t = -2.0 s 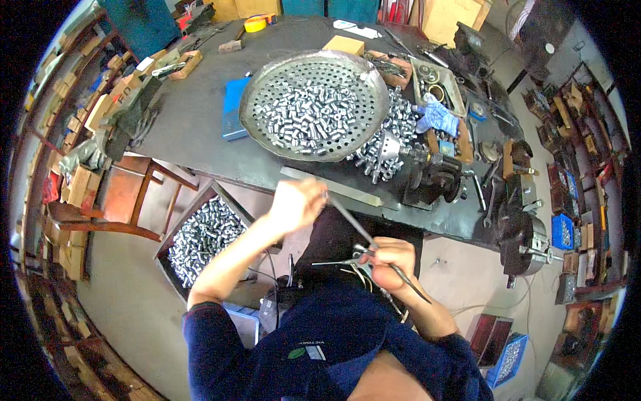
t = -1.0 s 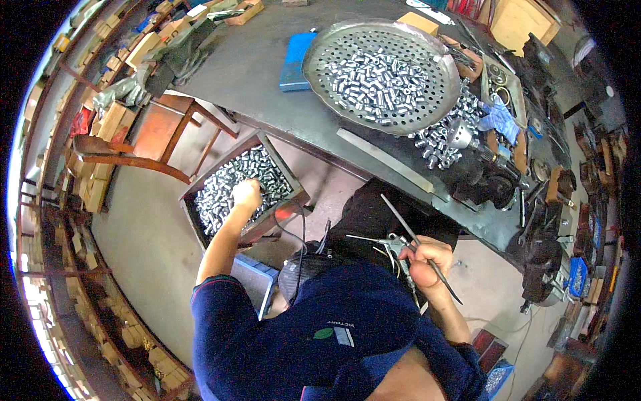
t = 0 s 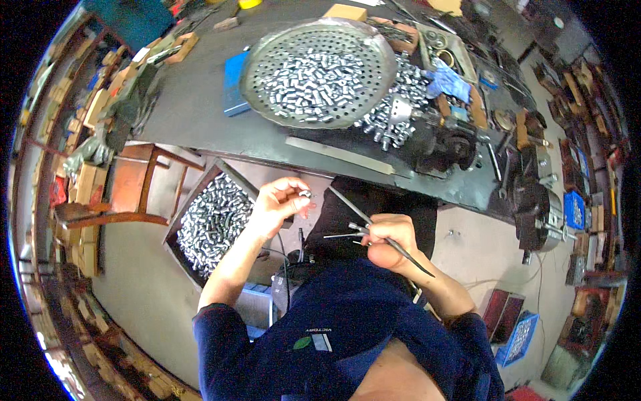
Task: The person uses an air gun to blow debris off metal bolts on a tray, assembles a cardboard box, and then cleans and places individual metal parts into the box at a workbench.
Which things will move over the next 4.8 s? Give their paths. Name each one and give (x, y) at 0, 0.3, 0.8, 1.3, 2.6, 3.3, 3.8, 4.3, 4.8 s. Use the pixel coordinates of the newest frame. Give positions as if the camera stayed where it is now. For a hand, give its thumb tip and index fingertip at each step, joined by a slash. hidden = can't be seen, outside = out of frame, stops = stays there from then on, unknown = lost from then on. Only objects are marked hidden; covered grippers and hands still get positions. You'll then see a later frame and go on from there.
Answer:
metal air blow gun: (363, 235) (353, 236) (349, 237) (366, 236) (371, 234) stops
long thin metal file: (380, 231) (375, 229) (381, 225) (384, 233) (491, 189) (489, 160) hidden hidden hidden
small silver metal fitting: (304, 193) (338, 214) (346, 216) (311, 184) (268, 95) hidden hidden hidden hidden
left hand: (307, 201)/(307, 190) (336, 225)/(339, 208) (346, 223)/(352, 207) (313, 189)/(315, 179) (265, 99)/(265, 89) (222, 108)/(219, 106) (254, 91)/(258, 99) (255, 98)/(254, 94) (238, 103)/(237, 104)
right hand: (367, 255)/(380, 247) (357, 250)/(377, 237) (359, 237)/(376, 235) (376, 263)/(399, 255) (480, 181)/(483, 175) (494, 127)/(491, 122) (397, 64)/(394, 66) (384, 67)/(384, 69) (382, 50)/(383, 55)

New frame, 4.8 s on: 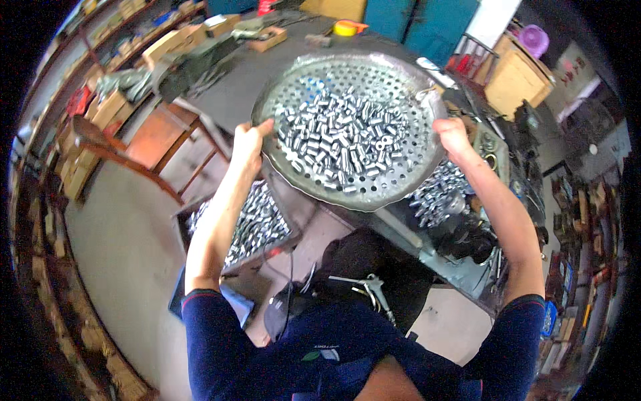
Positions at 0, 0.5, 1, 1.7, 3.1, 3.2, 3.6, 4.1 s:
round perforated metal tray: (349, 131) (262, 191) (250, 204) stops
metal air blow gun: (373, 286) (373, 286) (373, 286) (373, 286) (387, 276) (389, 276) (419, 230) (285, 220)
left hand: (271, 121)/(269, 121) (200, 192)/(200, 194) (187, 219)/(179, 221) (297, 260)/(300, 272) (277, 276)/(275, 273) (278, 284)/(277, 282) (228, 211)/(215, 200) (233, 206)/(220, 199)
right hand: (433, 125)/(431, 130) (327, 181)/(332, 184) (315, 193)/(311, 197) (294, 211)/(286, 213) (393, 290)/(391, 288) (395, 285)/(391, 286) (421, 256)/(407, 256) (305, 234)/(312, 229)

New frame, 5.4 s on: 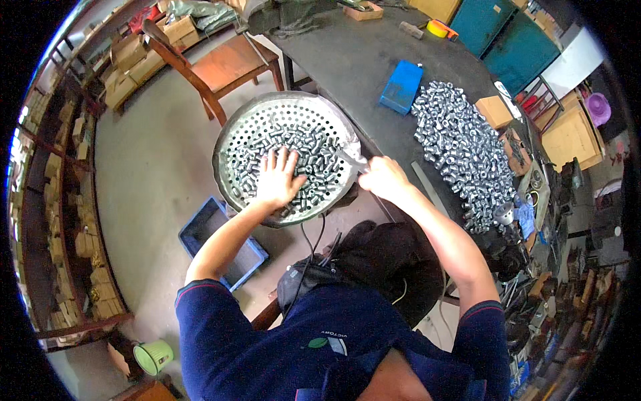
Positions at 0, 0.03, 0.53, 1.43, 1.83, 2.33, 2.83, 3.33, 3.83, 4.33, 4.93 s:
metal air blow gun: (354, 160) (356, 166) (318, 188) (385, 169) (325, 175) (323, 150) (351, 176) (325, 145) (331, 169) (298, 216) (375, 159)
left hand: (302, 170)/(292, 147) (305, 168)/(297, 146) (249, 145)/(241, 136) (307, 138)/(305, 124) (277, 161)/(279, 145) (278, 145)/(270, 132) (293, 167)/(288, 147) (255, 140)/(247, 132) (283, 145)/(276, 133) (230, 154)/(227, 150) (253, 147)/(249, 144)
right hand: (363, 184)/(370, 182) (366, 187)/(372, 184) (335, 208)/(340, 205) (393, 198)/(398, 196) (343, 198)/(351, 195) (337, 174)/(346, 173) (367, 194)/(376, 199) (337, 169)/(345, 167) (342, 186)/(353, 187) (320, 234)/(328, 230) (388, 181)/(394, 186)

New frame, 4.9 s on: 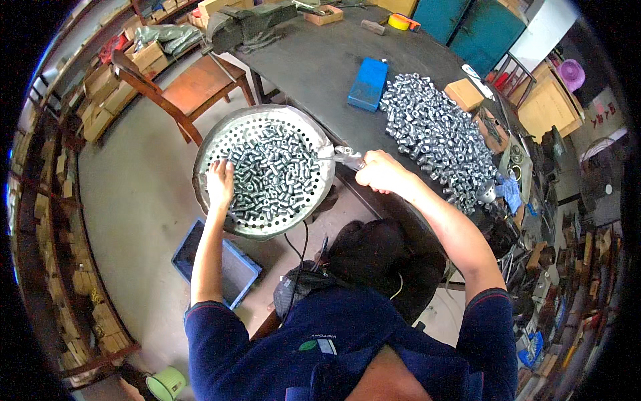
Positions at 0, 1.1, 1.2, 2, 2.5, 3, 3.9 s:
metal air blow gun: (350, 158) (285, 182) (288, 183) (503, 296) (533, 356) (512, 360) (516, 348)
left hand: (231, 163)/(227, 162) (248, 149)/(246, 148) (251, 149)/(249, 148) (286, 141)/(281, 131) (476, 190)/(481, 180) (510, 298)/(510, 296) (483, 344)/(481, 339)
right hand: (365, 179)/(372, 182) (298, 213)/(302, 211) (299, 216)/(303, 216) (482, 324)/(485, 312) (524, 355)/(522, 356) (505, 355)/(518, 360) outside

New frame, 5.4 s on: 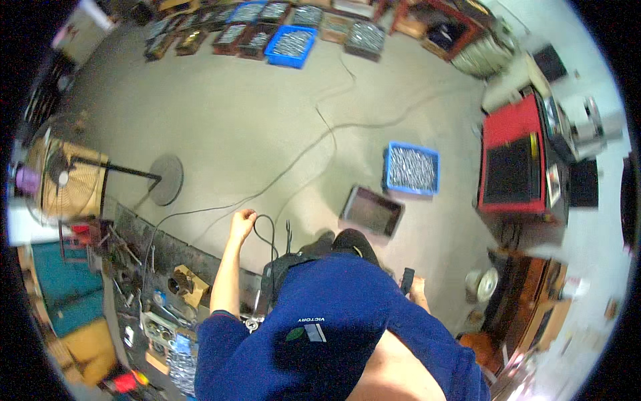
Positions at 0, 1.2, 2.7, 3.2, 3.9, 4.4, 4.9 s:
left hand: (254, 214)/(255, 213) (163, 105)/(163, 106) (80, 124)/(81, 127) (66, 140)/(67, 142) (71, 129)/(72, 130) (68, 126)/(69, 128) (77, 112)/(78, 113)
right hand: (405, 276)/(404, 280) (247, 64)/(249, 66) (118, 74)/(120, 74) (46, 128)/(45, 132) (37, 145)/(37, 147) (33, 146)/(32, 149) (26, 160)/(24, 165)

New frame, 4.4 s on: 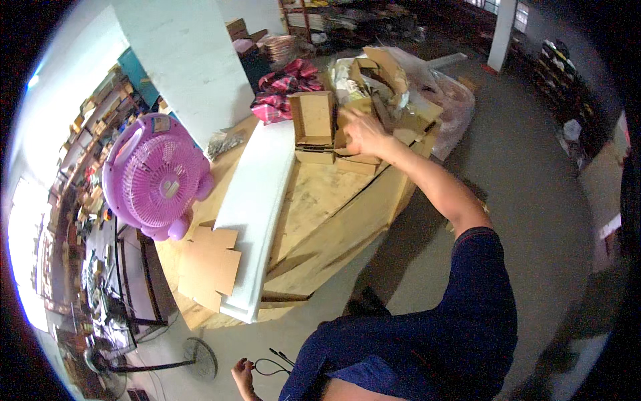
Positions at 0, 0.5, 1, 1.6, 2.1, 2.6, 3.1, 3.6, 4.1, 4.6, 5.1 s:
open brown cardboard box: (312, 117) (311, 111) (311, 99) (316, 80) (250, 271) (230, 373) outside outside outside outside outside
shallow brown cardboard box: hidden (312, 143) (296, 123) (302, 124) (302, 124) (302, 124) (302, 124) (302, 124) hidden hidden hidden
left hand: (247, 362)/(245, 359) (263, 389)/(261, 386) (265, 395)/(261, 391) (219, 370)/(213, 363) (220, 333)/(206, 313) (218, 387)/(206, 375) outside outside outside outside outside
right hand: (359, 146)/(354, 137) (323, 98)/(321, 79) (329, 96)/(337, 94) (338, 91)/(338, 92) (284, 258)/(255, 230) (267, 357)/(241, 348) (271, 376)/(252, 371) outside outside outside outside

